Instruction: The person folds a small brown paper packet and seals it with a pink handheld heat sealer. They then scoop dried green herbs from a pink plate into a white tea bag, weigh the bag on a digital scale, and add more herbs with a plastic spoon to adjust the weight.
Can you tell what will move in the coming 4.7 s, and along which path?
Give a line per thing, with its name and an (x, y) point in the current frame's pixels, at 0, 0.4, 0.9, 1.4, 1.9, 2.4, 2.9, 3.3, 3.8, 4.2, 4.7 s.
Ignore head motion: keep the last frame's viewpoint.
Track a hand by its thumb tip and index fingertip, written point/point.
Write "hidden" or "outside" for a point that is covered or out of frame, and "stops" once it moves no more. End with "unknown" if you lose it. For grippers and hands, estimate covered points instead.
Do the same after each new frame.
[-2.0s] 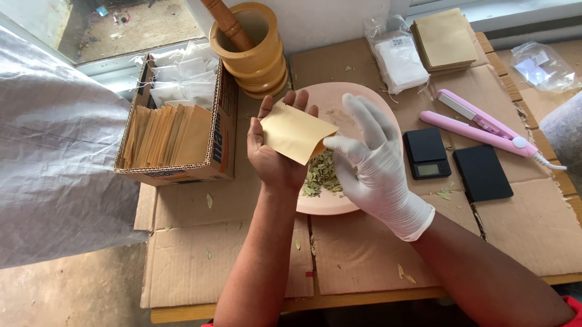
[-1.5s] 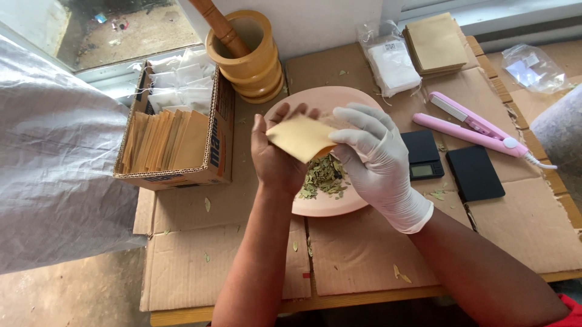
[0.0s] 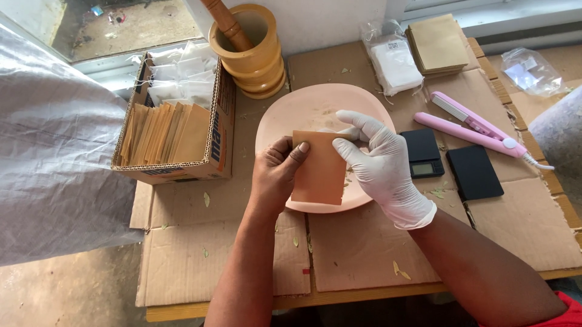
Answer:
small brown paper packet: (319, 167) (307, 163) (318, 168) (324, 171) (323, 168) (314, 169) stops
pink handheld heat sealer: (473, 127) (473, 127) (474, 121) (473, 122) (466, 119) (341, 142) stops
right hand: (335, 145)/(340, 115) (406, 107)/(405, 79) (452, 132)/(477, 130) (450, 138)/(467, 110) (412, 128)/(402, 104) (337, 157)/(327, 125) (336, 157)/(328, 129) (331, 157)/(331, 128) (330, 156)/(330, 129) (331, 156)/(330, 127) (335, 155)/(333, 127)

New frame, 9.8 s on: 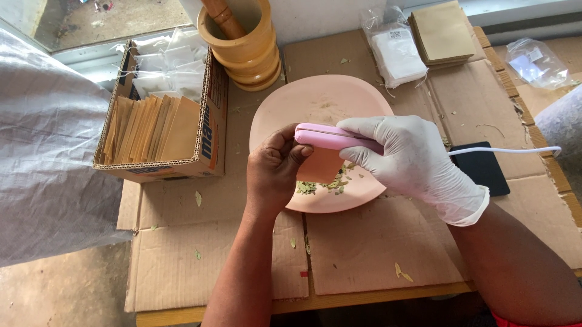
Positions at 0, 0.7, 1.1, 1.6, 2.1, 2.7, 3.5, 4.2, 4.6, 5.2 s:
small brown paper packet: (319, 163) (320, 161) (319, 162) (317, 163) (318, 163) (318, 162) (320, 156) (323, 152) stops
pink handheld heat sealer: (351, 141) (352, 142) (351, 143) (349, 144) (349, 145) (350, 144) (355, 136) (357, 131) stops
left hand: (310, 145)/(305, 125) (308, 147)/(303, 124) (306, 147)/(303, 122) (303, 146)/(302, 125) (307, 148)/(304, 126) (307, 149)/(304, 125) (320, 158)/(315, 145) stops

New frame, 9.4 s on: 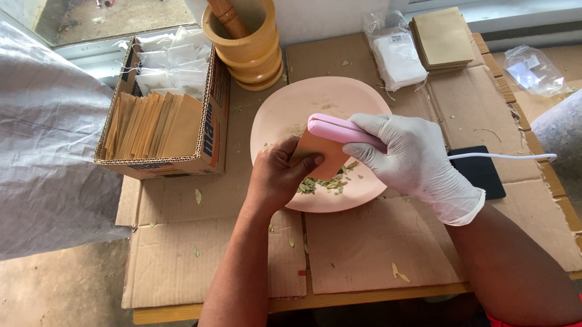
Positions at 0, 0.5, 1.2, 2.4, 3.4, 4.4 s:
small brown paper packet: (323, 153) (322, 153) (322, 156) (321, 159) (321, 160) (306, 144)
pink handheld heat sealer: (357, 134) (357, 134) (357, 138) (354, 138) (354, 138) (458, 101)
left hand: (321, 159)/(314, 155) (321, 159)/(314, 155) (322, 158)/(316, 151) (312, 148)/(315, 142) (312, 149)/(316, 144) (291, 136)/(295, 134)
right hand: (347, 146)/(348, 128) (346, 145)/(346, 127) (345, 147)/(346, 127) (342, 150)/(343, 129) (342, 151)/(343, 129) (439, 109)/(465, 121)

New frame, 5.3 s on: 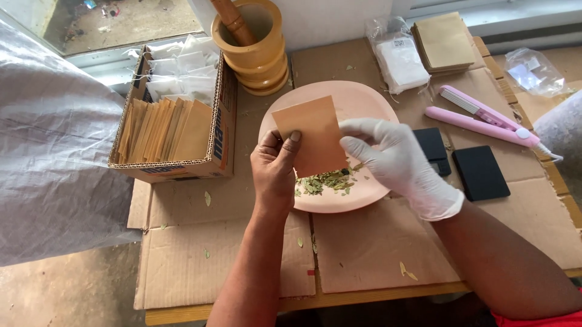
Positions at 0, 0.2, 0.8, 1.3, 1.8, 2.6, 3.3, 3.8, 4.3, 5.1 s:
small brown paper packet: (310, 136) (313, 136) (321, 148) (328, 155) (188, 101) (186, 123) (197, 127) stops
left hand: (296, 131)/(296, 129) (298, 131)/(298, 128) (292, 135)/(283, 124) (311, 139)/(313, 131) (153, 117)/(145, 116) (170, 136)/(166, 139) (187, 148)/(183, 148) (187, 147)/(185, 148) (185, 147)/(184, 147) (182, 147)/(185, 146)
right hand: (341, 140)/(336, 126) (335, 144)/(333, 138) (342, 141)/(334, 140) (342, 145)/(336, 134) (344, 143)/(344, 112) (338, 155)/(333, 128) (339, 153)/(334, 127) stops

